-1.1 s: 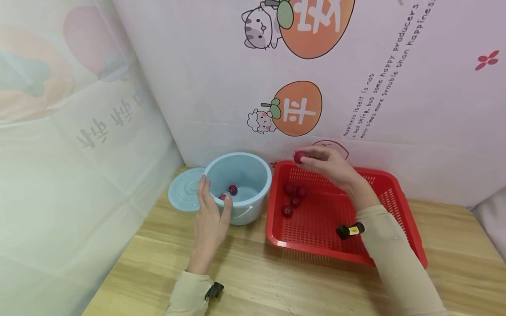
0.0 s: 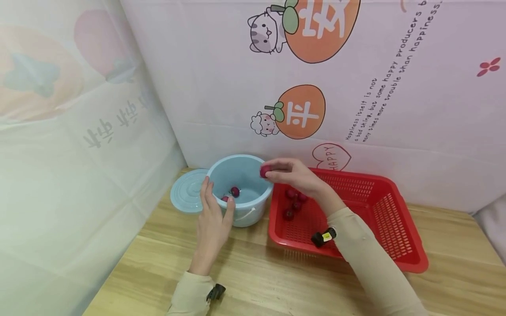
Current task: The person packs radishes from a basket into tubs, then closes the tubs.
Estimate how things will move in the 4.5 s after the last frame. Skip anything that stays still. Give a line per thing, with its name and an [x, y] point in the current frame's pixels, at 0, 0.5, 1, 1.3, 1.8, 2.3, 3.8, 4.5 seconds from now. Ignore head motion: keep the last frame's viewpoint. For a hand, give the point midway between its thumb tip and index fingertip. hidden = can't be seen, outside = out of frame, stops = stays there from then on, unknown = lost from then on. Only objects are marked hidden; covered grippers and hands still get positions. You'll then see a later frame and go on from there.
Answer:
small red radish: [266, 171] [259, 173] [257, 175] [256, 177] [254, 180] [254, 183] hidden hidden
right hand: [270, 172] [263, 174] [260, 177] [259, 179] [256, 183] [256, 186] [257, 185] [259, 183]

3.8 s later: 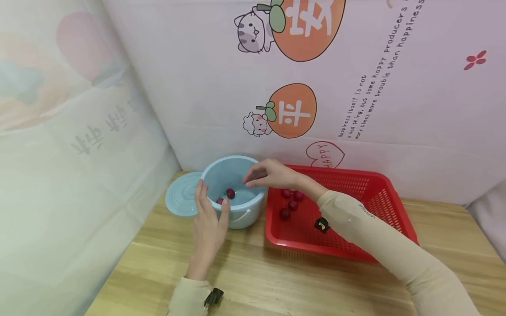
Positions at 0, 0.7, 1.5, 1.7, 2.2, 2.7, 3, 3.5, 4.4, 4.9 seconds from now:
right hand: [251, 185] [253, 183] [254, 181] [261, 179] [283, 178] [299, 179] [300, 184] [301, 195] [304, 201] [303, 200]

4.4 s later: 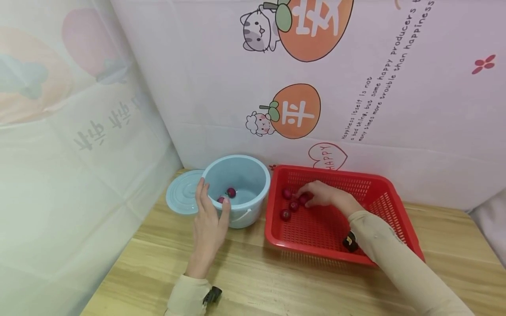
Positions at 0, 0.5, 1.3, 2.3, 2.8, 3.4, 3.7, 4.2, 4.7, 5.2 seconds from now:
small red radish: [304, 198] [303, 198] [299, 181] [278, 164] [258, 174] [250, 178] [247, 181] [242, 183] [240, 186] hidden
right hand: [305, 202] [305, 201] [300, 183] [280, 166] [262, 176] [255, 180] [250, 183] [246, 186] stops

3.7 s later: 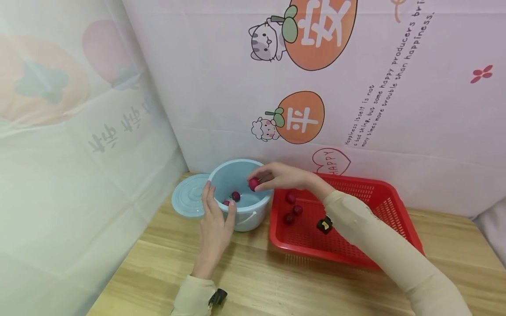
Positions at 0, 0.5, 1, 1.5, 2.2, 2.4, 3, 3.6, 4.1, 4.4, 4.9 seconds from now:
right hand: [256, 186] [252, 189] [249, 189] [249, 190] [253, 183] [254, 180] [259, 176] [283, 174] [296, 178] [296, 186] [298, 199]

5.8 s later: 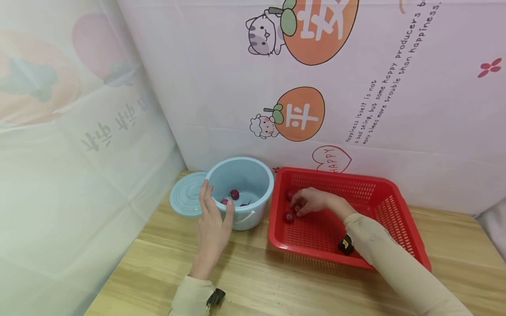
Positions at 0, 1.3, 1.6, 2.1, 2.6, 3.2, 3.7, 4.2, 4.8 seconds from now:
small red radish: [297, 208] [290, 204] [291, 189] [290, 173] [277, 172] [260, 175] [255, 177] [253, 181] [251, 181]
right hand: [298, 211] [292, 206] [293, 193] [294, 175] [282, 172] [265, 176] [260, 178] [257, 182] [255, 183]

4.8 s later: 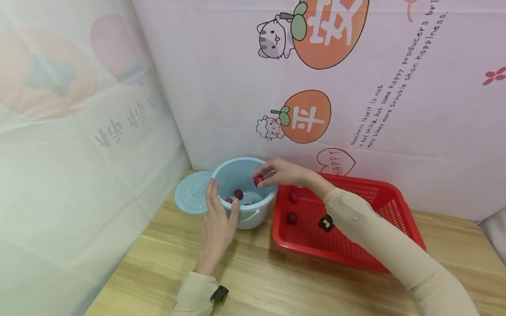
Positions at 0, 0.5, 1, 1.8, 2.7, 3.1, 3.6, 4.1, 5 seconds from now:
right hand: [261, 183] [257, 184] [260, 184] [264, 181] [272, 181] [285, 177] [299, 180] [298, 191] [298, 200]

